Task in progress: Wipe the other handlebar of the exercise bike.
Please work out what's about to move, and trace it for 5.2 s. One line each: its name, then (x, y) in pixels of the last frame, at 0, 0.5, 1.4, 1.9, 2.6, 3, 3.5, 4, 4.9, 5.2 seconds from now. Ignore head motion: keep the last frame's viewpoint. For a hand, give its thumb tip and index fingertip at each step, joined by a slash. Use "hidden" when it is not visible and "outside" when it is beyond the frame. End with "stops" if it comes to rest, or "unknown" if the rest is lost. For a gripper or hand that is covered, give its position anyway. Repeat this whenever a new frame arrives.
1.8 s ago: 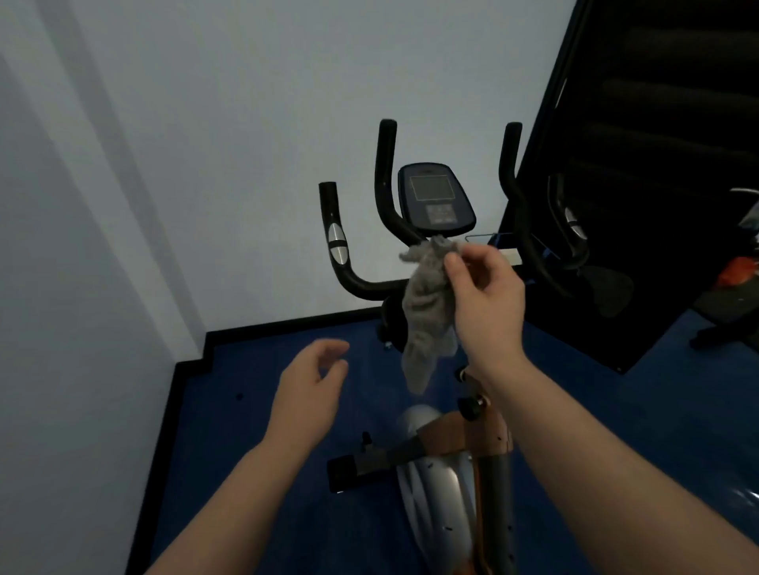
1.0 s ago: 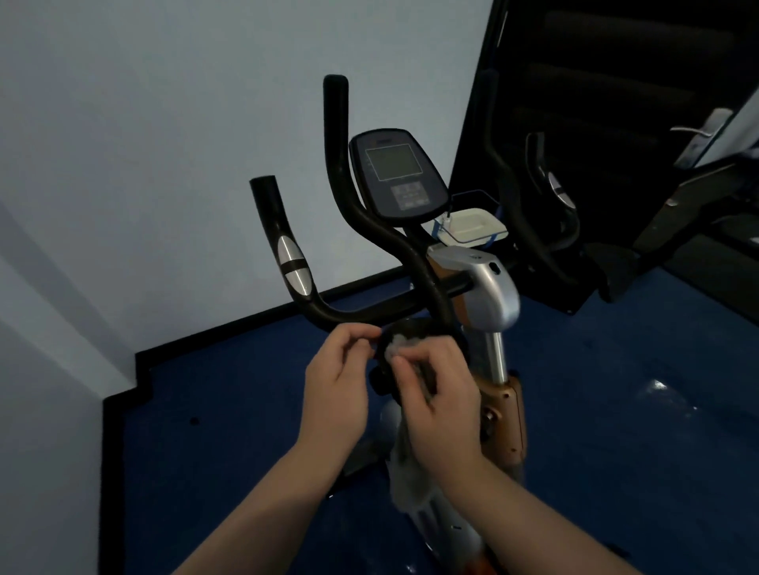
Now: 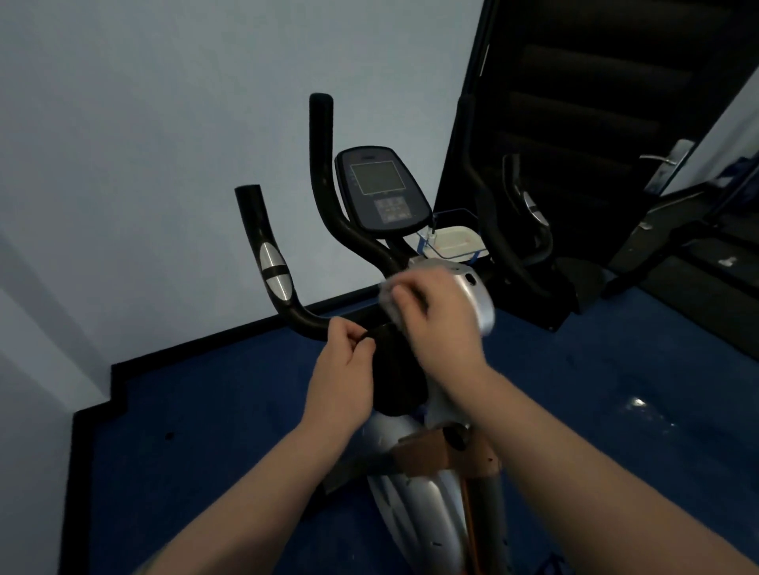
grey cleaning cloth: (395, 299) (413, 333) (367, 324) (385, 367) (392, 283) (388, 291) (391, 290) (388, 276) (354, 239) (325, 201)
left hand: (369, 333)/(371, 339) (363, 334)/(371, 340) (339, 340)/(357, 359) (347, 344)/(359, 364) (358, 276)/(365, 278) (356, 273)/(364, 276) (354, 279)/(359, 283) (352, 269)/(361, 266) (283, 197)/(283, 190) (286, 198)/(286, 192)
right hand: (399, 285)/(392, 285) (421, 334)/(418, 344) (382, 348)/(379, 347) (392, 343)/(390, 351) (407, 235)/(411, 244) (396, 273)/(400, 266) (383, 257)/(400, 268) (386, 271)/(405, 275) (363, 245)/(359, 235) (324, 208)/(327, 200)

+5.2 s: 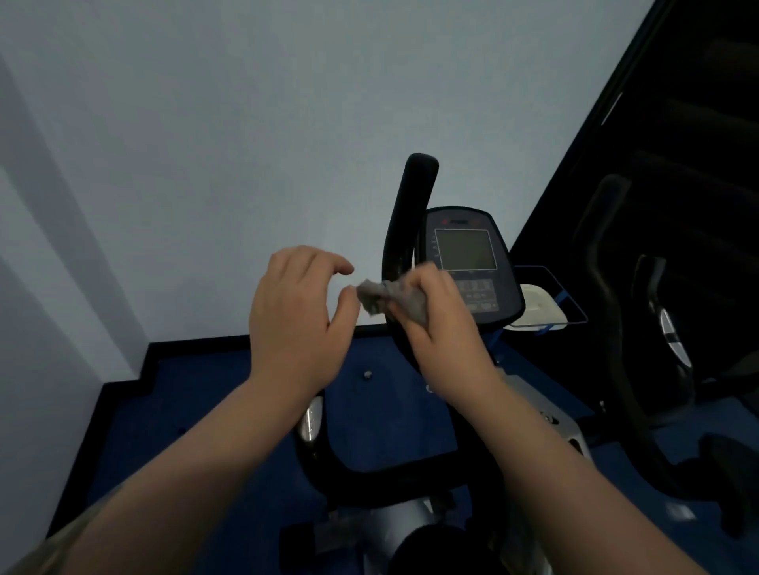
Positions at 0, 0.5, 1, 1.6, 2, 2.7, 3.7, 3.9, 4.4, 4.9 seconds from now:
grey cleaning cloth: (395, 299) (432, 289) (390, 264) (396, 285) (403, 273) (385, 293) (396, 286) (409, 325) (435, 207) (398, 260)
right hand: (391, 305)/(398, 301) (432, 285)/(450, 293) (403, 242)/(409, 249) (393, 295)/(400, 276) (415, 286)/(409, 269) (375, 288)/(393, 281) (382, 281)/(392, 277) (408, 318)/(419, 311) (437, 191)/(453, 187) (393, 262)/(400, 256)

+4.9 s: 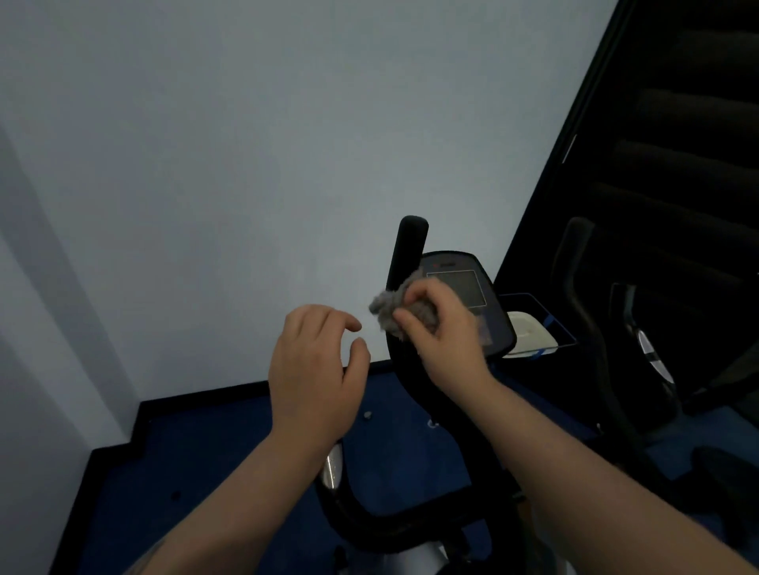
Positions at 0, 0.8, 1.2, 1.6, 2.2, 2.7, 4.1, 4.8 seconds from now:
grey cleaning cloth: (401, 308) (404, 347) (379, 284) (401, 335) (497, 479) (494, 493) (522, 475) (444, 508)
left hand: (352, 338)/(356, 331) (355, 339)/(358, 333) (352, 340)/(357, 333) (355, 341)/(357, 335) (449, 424)/(470, 403) (454, 440)/(472, 408) (476, 453)/(483, 409) (346, 423)/(370, 398)
right hand: (396, 311)/(402, 306) (395, 354)/(393, 344) (387, 310)/(382, 306) (401, 352)/(393, 344) (481, 487)/(476, 478) (482, 478)/(480, 468) (510, 461)/(501, 453) (468, 535)/(424, 509)

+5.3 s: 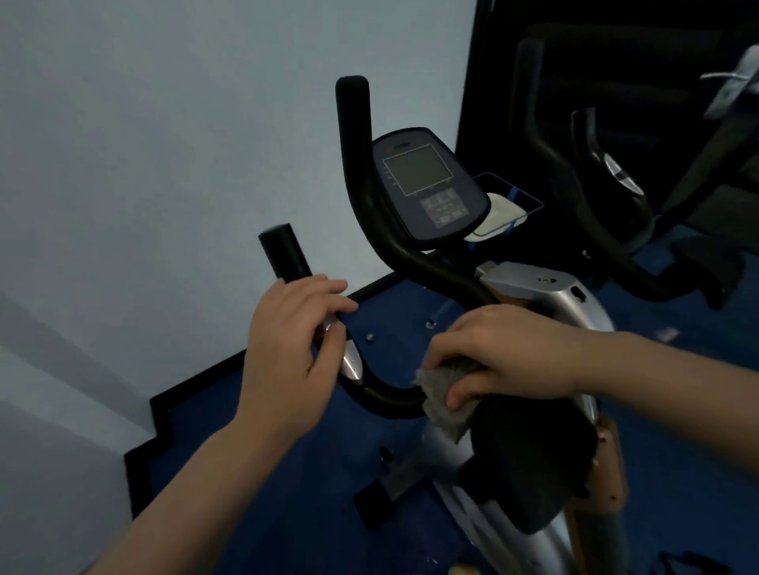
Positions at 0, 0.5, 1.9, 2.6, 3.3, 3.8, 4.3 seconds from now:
grey cleaning cloth: (448, 396) (348, 380) (258, 266) (386, 383) (386, 396) (411, 389) (336, 364)
left hand: (333, 322)/(353, 305) (293, 273)/(311, 250) (168, 230)/(198, 190) (304, 252)/(335, 250) (347, 294)/(320, 303) (347, 293)/(318, 305) (331, 282)/(326, 289)
right hand: (436, 404)/(418, 366) (345, 368)/(360, 372) (254, 257)/(252, 226) (325, 308)/(336, 301) (421, 352)/(497, 357) (437, 364)/(480, 371) (353, 344)/(357, 358)

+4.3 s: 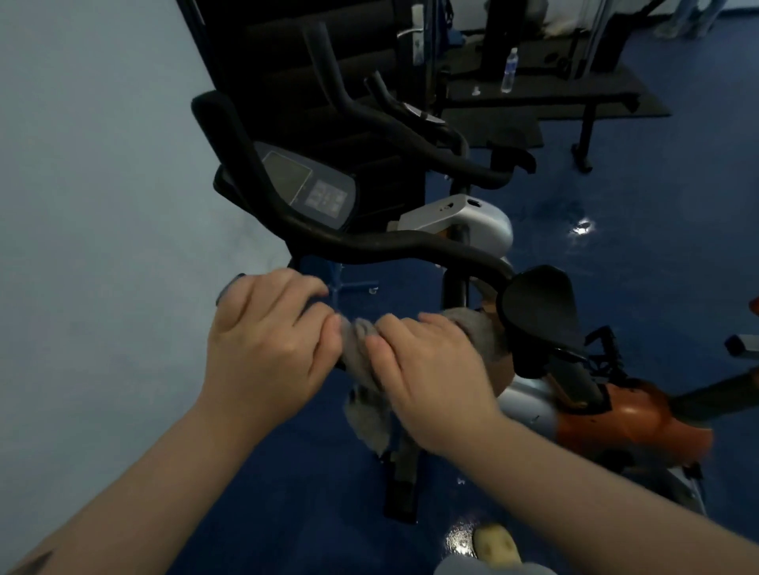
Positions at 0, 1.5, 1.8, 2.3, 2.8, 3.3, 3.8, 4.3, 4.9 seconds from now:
grey cleaning cloth: (374, 373) (414, 358) (429, 340) (427, 342) (439, 332) (447, 333) (335, 351) (322, 333) (447, 367)
left hand: (324, 302)/(313, 317) (366, 318)/(364, 333) (366, 316)/(365, 335) (363, 315)/(368, 334) (366, 318)/(370, 334) (328, 309)/(349, 302) (215, 305)/(240, 259) (244, 316)/(222, 255) (396, 386)/(382, 324)
right hand: (378, 343)/(384, 354) (420, 319)/(432, 270) (449, 321)/(442, 314) (439, 308)/(460, 306) (442, 294)/(462, 300) (374, 334)/(376, 354) (331, 335)/(334, 333) (315, 355)/(324, 310) (475, 406)/(470, 363)

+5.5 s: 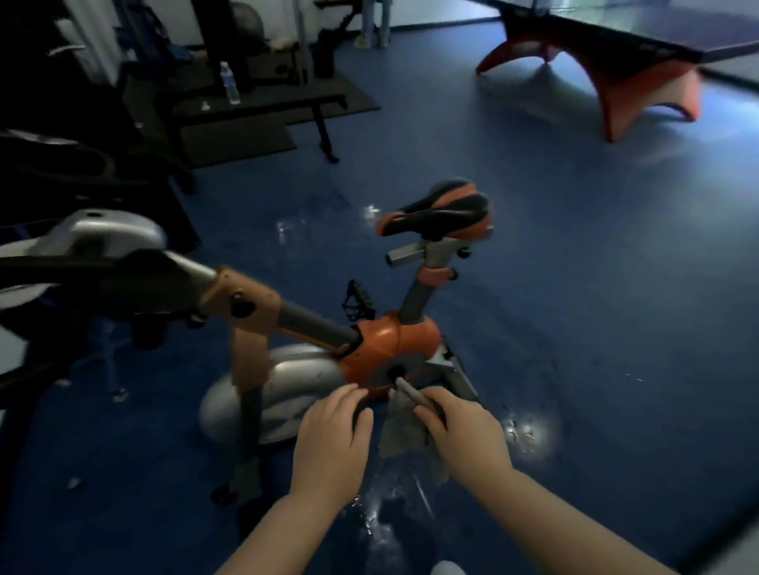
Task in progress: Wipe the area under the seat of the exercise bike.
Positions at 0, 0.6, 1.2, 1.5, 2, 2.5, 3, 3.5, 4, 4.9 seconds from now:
grey cleaning cloth: (407, 424) (581, 395) (585, 283) (593, 248) (580, 198) (500, 158) (433, 137) (384, 129) (316, 139) (178, 146)
left hand: (367, 403)/(368, 383) (520, 354)/(518, 349) (536, 274)/(532, 274) (555, 241)/(547, 242) (546, 199)/(537, 200) (477, 164)/(469, 167) (415, 157)/(406, 162) (379, 150)/(369, 157) (304, 156)/(295, 164) (175, 166)/(168, 174)
right hand: (416, 404)/(416, 399) (585, 369)/(580, 372) (590, 270)/(588, 279) (596, 235)/(597, 244) (576, 185)/(575, 192) (496, 149)/(497, 155) (426, 129)/(426, 134) (374, 123)/(374, 128) (307, 135)/(309, 140) (169, 145)/(172, 147)

